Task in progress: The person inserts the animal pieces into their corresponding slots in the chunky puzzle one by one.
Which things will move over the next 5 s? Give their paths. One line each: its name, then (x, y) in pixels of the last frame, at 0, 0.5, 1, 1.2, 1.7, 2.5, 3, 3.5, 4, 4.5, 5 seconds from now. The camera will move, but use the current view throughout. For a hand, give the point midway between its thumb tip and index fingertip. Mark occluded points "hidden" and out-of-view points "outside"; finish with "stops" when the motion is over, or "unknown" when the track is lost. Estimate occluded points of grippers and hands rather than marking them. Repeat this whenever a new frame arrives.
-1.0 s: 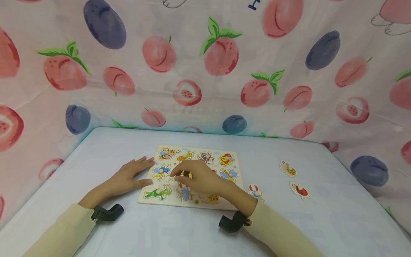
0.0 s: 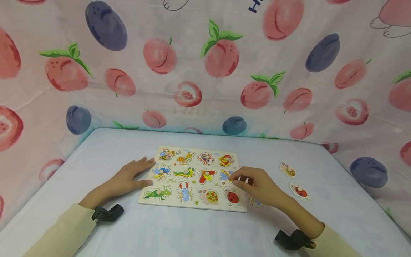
blue stag beetle puzzle piece: (256, 201) (256, 201) (256, 201) (257, 197) (256, 197) (256, 197) (256, 196) (257, 196) (256, 194) (256, 195) (250, 189)
right hand: (233, 181) (252, 185) (256, 190) (257, 191) (257, 194) (256, 194) (256, 194) (256, 194) (256, 193) (254, 193) (249, 188)

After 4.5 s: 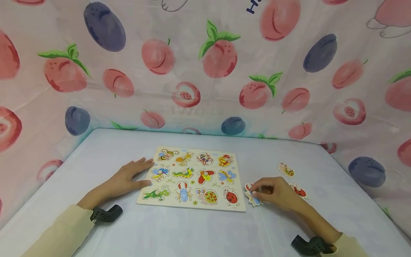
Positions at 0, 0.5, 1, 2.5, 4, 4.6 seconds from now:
blue stag beetle puzzle piece: (254, 195) (248, 189) (234, 185) (192, 188) (183, 193) (183, 193)
right hand: (253, 193) (248, 188) (234, 184) (192, 187) (182, 191) (182, 192)

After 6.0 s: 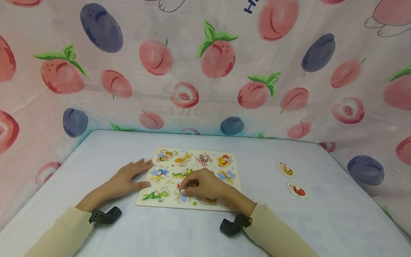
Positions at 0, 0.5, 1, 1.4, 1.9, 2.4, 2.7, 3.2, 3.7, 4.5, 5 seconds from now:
right hand: (182, 192) (182, 192) (191, 180) (211, 160) (240, 149) (266, 154) (277, 157) (285, 161) (287, 164) stops

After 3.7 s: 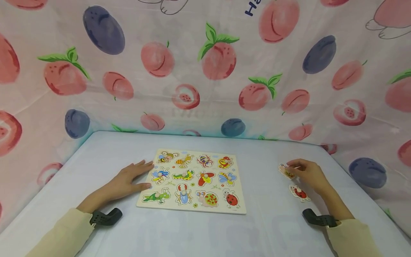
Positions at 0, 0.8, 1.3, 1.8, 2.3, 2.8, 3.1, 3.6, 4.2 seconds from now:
snail puzzle piece: (287, 171) (287, 171) (287, 171) (287, 171) (286, 170) (285, 168) (282, 165) (272, 163) (257, 164)
right hand: (288, 166) (287, 170) (288, 170) (288, 170) (287, 169) (287, 166) (283, 163) (273, 162) (259, 164)

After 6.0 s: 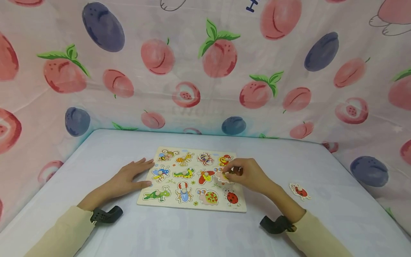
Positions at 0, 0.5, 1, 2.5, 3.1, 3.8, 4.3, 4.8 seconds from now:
snail puzzle piece: (222, 176) (214, 180) (209, 186) (207, 196) stops
right hand: (226, 175) (218, 181) (213, 187) (209, 196) stops

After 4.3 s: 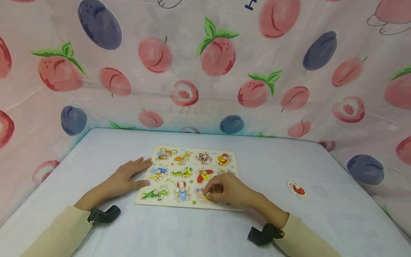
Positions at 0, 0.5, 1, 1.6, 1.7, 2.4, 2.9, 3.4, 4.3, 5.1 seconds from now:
right hand: (207, 197) (207, 197) (207, 197) (207, 197) (207, 197) (207, 196) (214, 188) (238, 179) (290, 176) (300, 182)

